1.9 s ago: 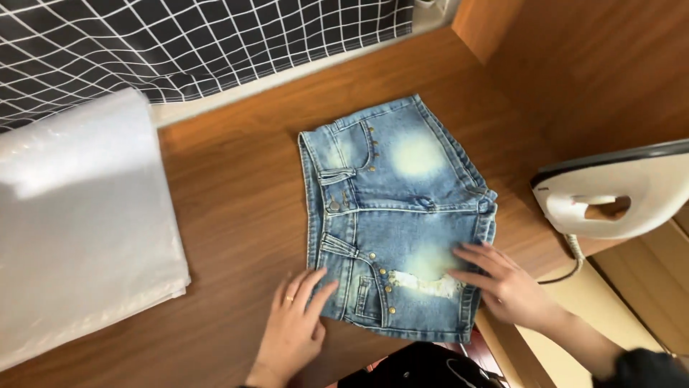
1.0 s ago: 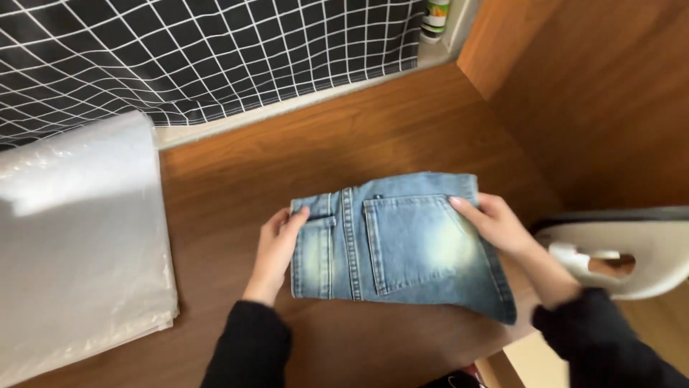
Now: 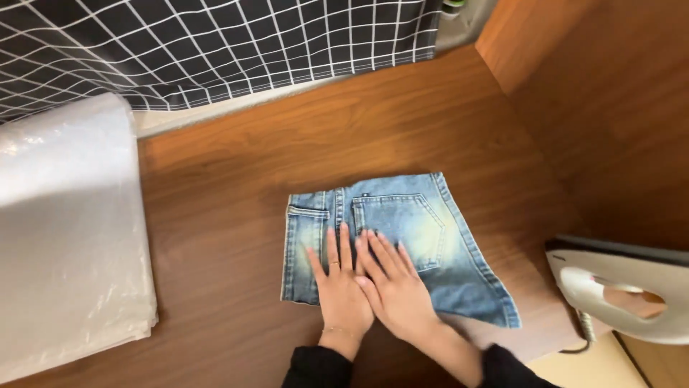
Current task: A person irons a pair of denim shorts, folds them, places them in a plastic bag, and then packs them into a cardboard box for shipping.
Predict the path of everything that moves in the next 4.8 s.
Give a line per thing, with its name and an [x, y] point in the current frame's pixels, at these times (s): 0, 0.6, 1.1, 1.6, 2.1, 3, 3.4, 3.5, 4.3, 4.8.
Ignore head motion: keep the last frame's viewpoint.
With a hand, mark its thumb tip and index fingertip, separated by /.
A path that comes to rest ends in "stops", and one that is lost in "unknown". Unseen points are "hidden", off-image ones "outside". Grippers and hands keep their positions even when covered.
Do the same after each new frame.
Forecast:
blue denim shorts: [390, 248] [371, 273] [310, 290] [275, 333] [314, 325] [283, 337] [262, 362] [259, 372] outside outside
clear plastic zip bag: [67, 232] [67, 232] [67, 232] [67, 232] [67, 232] [67, 232] [67, 232] [67, 232] [55, 248] [44, 251]
left hand: [376, 269]/[365, 231] [368, 264]/[354, 228] [298, 306]/[273, 304] [259, 319]/[248, 303] [252, 305]/[230, 282] [243, 315]/[226, 306] [306, 359]/[288, 324] [310, 353]/[290, 326] [137, 351]/[115, 337] [78, 296]/[86, 286]
right hand: [368, 276]/[367, 238] [429, 342]/[419, 297] outside/[317, 349] [307, 274]/[287, 246] [300, 302]/[282, 279] [294, 341]/[265, 312] [292, 288]/[281, 280] [286, 306]/[265, 299] [259, 353]/[241, 323] [222, 355]/[214, 331]

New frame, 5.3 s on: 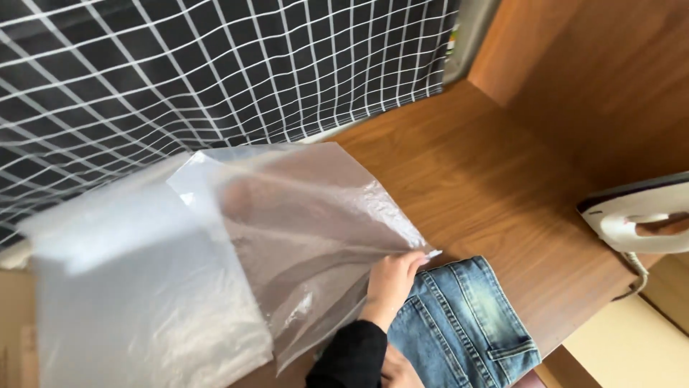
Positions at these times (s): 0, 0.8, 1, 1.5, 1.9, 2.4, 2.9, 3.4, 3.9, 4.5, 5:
blue denim shorts: [452, 332] [452, 332] [452, 332] [452, 332] [452, 332] [452, 332] [430, 351] [453, 375] outside [452, 383] outside
clear plastic zip bag: [307, 237] [310, 239] [311, 237] [321, 230] [331, 220] [330, 212] [337, 215] [335, 217] [341, 230] [337, 237] [334, 240]
left hand: [420, 256]/[424, 254] [420, 268]/[421, 257] [427, 266]/[425, 261] [357, 289]/[360, 285] [302, 319]/[303, 314] [292, 317]/[284, 310] [365, 379]/[358, 361] [308, 294]/[308, 285] [351, 328]/[343, 332] [336, 373]/[348, 342] [351, 346]/[337, 332]
right hand: [366, 372]/[359, 356] [434, 261]/[430, 257] [435, 262]/[431, 263] [455, 244]/[455, 244] [456, 231]/[457, 231] [463, 219]/[465, 221] [399, 281]/[398, 275] [376, 351]/[395, 304] [402, 375]/[415, 336] [383, 339]/[402, 308] [428, 330]/[432, 300]

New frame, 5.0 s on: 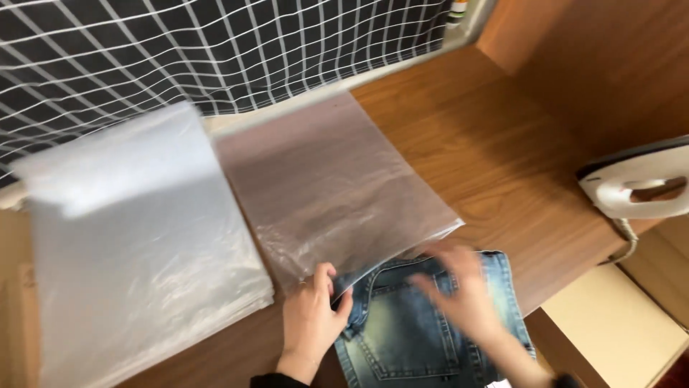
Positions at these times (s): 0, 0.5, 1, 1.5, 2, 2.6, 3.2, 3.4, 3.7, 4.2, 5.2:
blue denim shorts: [431, 321] [436, 315] [434, 298] [425, 301] [415, 298] [450, 270] [444, 264] [442, 254] [435, 263] [427, 230] [394, 229]
clear plastic zip bag: [334, 194] [330, 195] [319, 187] [332, 179] [356, 194] [431, 166] [424, 170] [420, 169] [427, 168] [406, 188] [389, 211]
left hand: [347, 292]/[334, 278] [393, 251]/[392, 241] [426, 223]/[422, 227] [446, 223]/[454, 231] [458, 225]/[460, 235] [378, 244]/[376, 225] [358, 254]/[343, 240] [356, 254]/[344, 241] [357, 251]/[352, 239] [371, 306]/[359, 283] [515, 264]/[515, 274]
right hand: [419, 279]/[425, 252] [490, 274]/[492, 257] [454, 270]/[452, 250] [431, 263]/[435, 268] [449, 288]/[445, 286] [520, 255]/[523, 252] [364, 231]/[386, 213] [359, 234]/[360, 233] [385, 229]/[383, 220] [383, 176]/[389, 169] [422, 198]/[405, 189]

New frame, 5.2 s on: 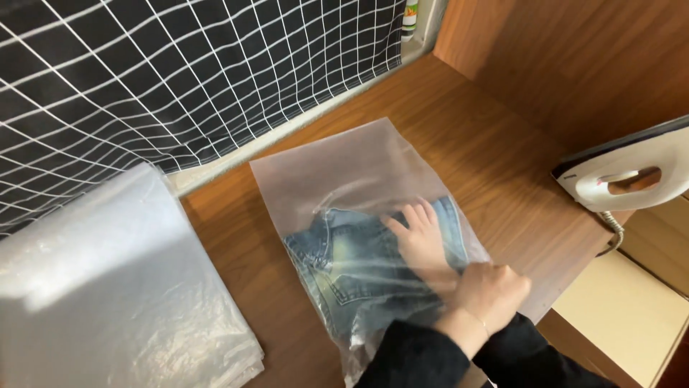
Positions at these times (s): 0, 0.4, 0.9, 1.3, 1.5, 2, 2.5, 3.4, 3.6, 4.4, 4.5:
blue denim shorts: [379, 264] [367, 239] [352, 211] [337, 185] [331, 173] [324, 183] stops
clear plastic zip bag: [371, 242] [375, 230] [374, 229] [375, 230] [378, 229] [372, 227] [370, 231] [371, 226] [371, 226] [365, 237] [360, 244]
left hand: [508, 284]/[509, 296] [390, 319]/[402, 300] [346, 370]/[339, 328] [337, 353]/[348, 328] [363, 334]/[335, 328] [365, 343]/[345, 334] [344, 350]/[321, 332] [349, 364]/[349, 387] [351, 363]/[354, 386] [327, 375]/outside [307, 387]/outside
right hand: [402, 226]/[384, 219] [381, 262]/[376, 229] [384, 263]/[364, 244] [349, 255]/[341, 228] [337, 244]/[327, 220] [341, 265]/[329, 244] [511, 302]/[506, 286] [353, 359]/[371, 380] [358, 352]/[373, 375] [414, 312]/[422, 331] [448, 296]/[464, 318]

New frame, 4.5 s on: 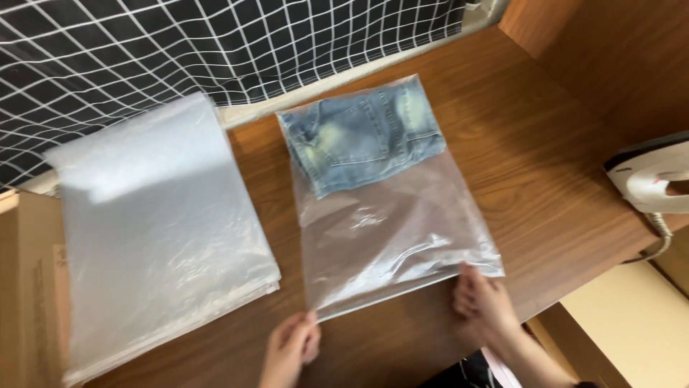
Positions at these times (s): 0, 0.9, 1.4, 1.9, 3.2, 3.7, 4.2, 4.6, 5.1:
blue denim shorts: [363, 136] [363, 136] [374, 188] [417, 285] [411, 271] [415, 278] [414, 265] [428, 249] [427, 260]
clear plastic zip bag: [385, 199] [386, 216] [404, 242] [417, 279] [412, 264] [415, 273] [413, 264] [428, 255] [427, 262]
left hand: [313, 316]/[311, 341] [313, 253]/[326, 216] [335, 287]/[337, 285] [332, 294]/[352, 316] [404, 248]/[388, 210] [353, 247]/[323, 220] [330, 223]/[320, 219] [330, 303]/[341, 296] [343, 271]/[318, 270]
right hand: [464, 265]/[475, 288] [467, 199]/[456, 174] [506, 251]/[485, 241] [513, 251]/[513, 272] [412, 234]/[418, 198] [473, 241]/[484, 207] [488, 221]/[494, 216] [550, 275]/[540, 256] [530, 232]/[514, 238]

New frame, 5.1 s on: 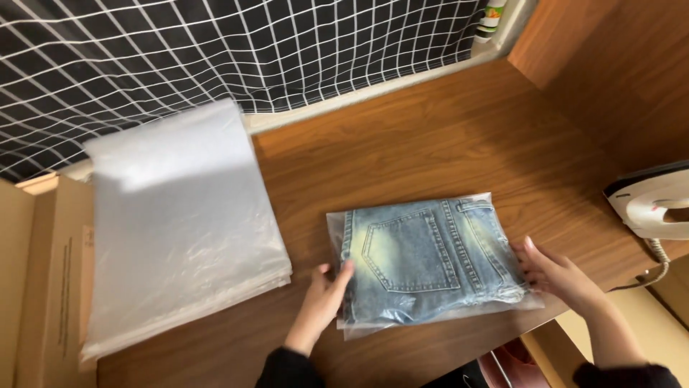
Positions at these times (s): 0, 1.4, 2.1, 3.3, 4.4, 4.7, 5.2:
blue denim shorts: [431, 261] outside hidden hidden hidden [216, 365] [216, 365]
clear plastic zip bag: [431, 264] outside hidden hidden hidden outside outside
flat brown cardboard box: hidden hidden outside outside outside outside [529, 311]
left hand: [353, 264]/[327, 267] outside/[128, 380] [475, 260]/[485, 245] outside outside outside outside
right hand: [528, 242]/[513, 250] [356, 327]/[354, 325] outside/[673, 331] outside outside outside outside

